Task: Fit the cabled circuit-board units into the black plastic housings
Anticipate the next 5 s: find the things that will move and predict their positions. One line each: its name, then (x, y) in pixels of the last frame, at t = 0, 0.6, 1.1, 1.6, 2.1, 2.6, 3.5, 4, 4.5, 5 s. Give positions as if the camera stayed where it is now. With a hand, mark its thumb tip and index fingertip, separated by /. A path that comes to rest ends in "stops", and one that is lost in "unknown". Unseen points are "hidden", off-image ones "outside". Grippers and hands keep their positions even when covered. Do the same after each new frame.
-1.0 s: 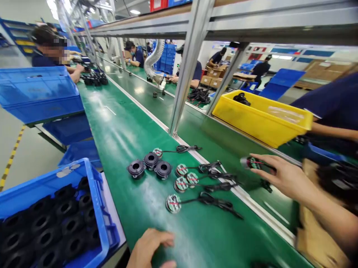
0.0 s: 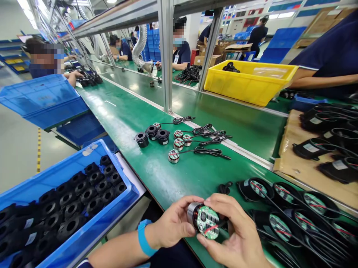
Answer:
cabled circuit-board unit: (204, 220) (201, 217) (217, 214) (199, 218) (180, 200) (165, 184) (152, 194) (161, 196) (161, 195) (163, 200)
black plastic housing: (142, 139) (140, 139) (174, 183) (185, 210) (177, 196) (165, 185) (161, 189) (170, 192) (171, 192) (174, 196)
left hand: (194, 234)/(203, 202) (145, 142)/(138, 136) (163, 176)/(179, 186) (180, 191)/(191, 220) (167, 183)/(172, 191) (172, 194)/(166, 175) (171, 199)/(163, 175) (175, 206)/(170, 180) (179, 209)/(171, 181) (182, 211)/(172, 183)
right hand: (201, 227)/(205, 206) (199, 222)/(205, 204) (210, 218)/(216, 200) (196, 231)/(199, 208) (177, 207)/(182, 191) (199, 202)/(195, 187) (191, 210)/(193, 180) (191, 216)/(186, 187) (194, 213)/(188, 188) (202, 212)/(196, 185)

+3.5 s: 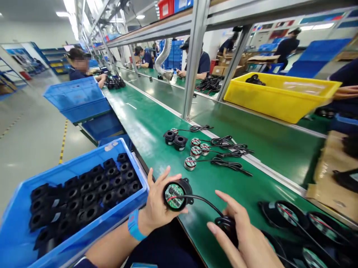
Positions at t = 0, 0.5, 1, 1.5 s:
cabled circuit-board unit: (175, 196) (186, 198) (186, 198) (188, 203)
black plastic housing: (177, 194) (184, 200) (185, 199) (188, 204)
left hand: (187, 206)/(181, 180) (192, 213)/(187, 186) (196, 217)/(188, 188) (198, 220)/(189, 189)
right hand: (213, 220)/(216, 190) (213, 226)/(210, 195) (216, 224)/(211, 197) (226, 225)/(220, 195)

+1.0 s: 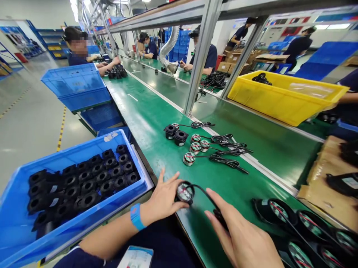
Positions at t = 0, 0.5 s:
right hand: (213, 218)/(209, 193) (222, 220)/(218, 192)

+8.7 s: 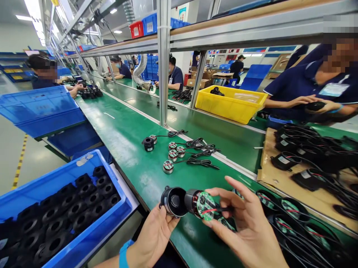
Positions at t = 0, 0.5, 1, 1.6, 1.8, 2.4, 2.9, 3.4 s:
cabled circuit-board unit: (201, 205) (198, 207) (189, 203) (166, 202) (160, 199) (139, 197) (153, 195) (157, 195)
black plastic housing: (175, 201) (179, 203) (175, 204) (162, 204) (156, 201) (140, 194) (151, 197) (155, 198)
left hand: (166, 205)/(174, 204) (175, 212)/(182, 200) (178, 219)/(182, 202) (174, 226)/(163, 191) (169, 213)/(162, 190) (156, 201)/(146, 179) (163, 206)/(155, 186) (166, 209)/(157, 189)
right hand: (212, 216)/(226, 181) (205, 218)/(214, 189) (178, 220)/(193, 192) (182, 227)/(175, 196) (200, 216)/(193, 211) unknown

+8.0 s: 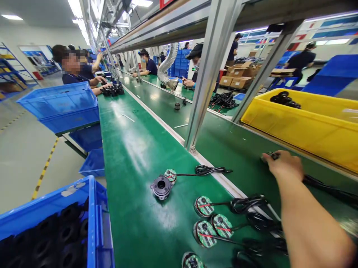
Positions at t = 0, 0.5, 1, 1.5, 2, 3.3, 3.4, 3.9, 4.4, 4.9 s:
cabled circuit-board unit: (274, 156) (304, 213) hidden hidden hidden outside outside outside outside outside
black plastic housing: hidden (35, 201) outside outside hidden outside outside outside outside outside
black plastic housing: hidden (33, 238) outside hidden hidden (133, 261) (133, 267) (134, 267) outside (134, 261)

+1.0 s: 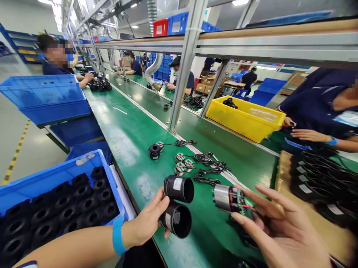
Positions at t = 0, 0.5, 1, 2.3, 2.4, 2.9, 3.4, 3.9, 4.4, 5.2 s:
cabled circuit-board unit: (228, 199) (224, 225) (210, 226) (184, 217) (197, 225) (185, 216) (176, 221) (175, 218) (176, 225) (177, 223)
black plastic housing: (179, 188) (195, 215) (194, 229) (182, 219) (191, 222) (182, 217) (177, 224) (175, 221) (177, 228) (179, 227)
black plastic housing: (176, 218) (203, 252) hidden (144, 180) (144, 182) (145, 182) (145, 184) (145, 179) (152, 185) (164, 183)
left hand: (169, 196)/(173, 186) (188, 236)/(185, 207) (191, 248)/(192, 216) (150, 184)/(140, 173) (151, 185)/(140, 174) (151, 186)/(140, 175) (152, 186)/(141, 175) (152, 185)/(141, 175) (159, 189)/(149, 174) (178, 243)/(179, 219)
right hand: (237, 212)/(255, 188) (225, 234)/(235, 207) (194, 243)/(216, 207) (178, 228)/(184, 208) (183, 226)/(193, 204) (177, 227)/(187, 205) (173, 232)/(182, 209) (173, 233)/(181, 211) (171, 235)/(177, 214) (176, 231)/(178, 210)

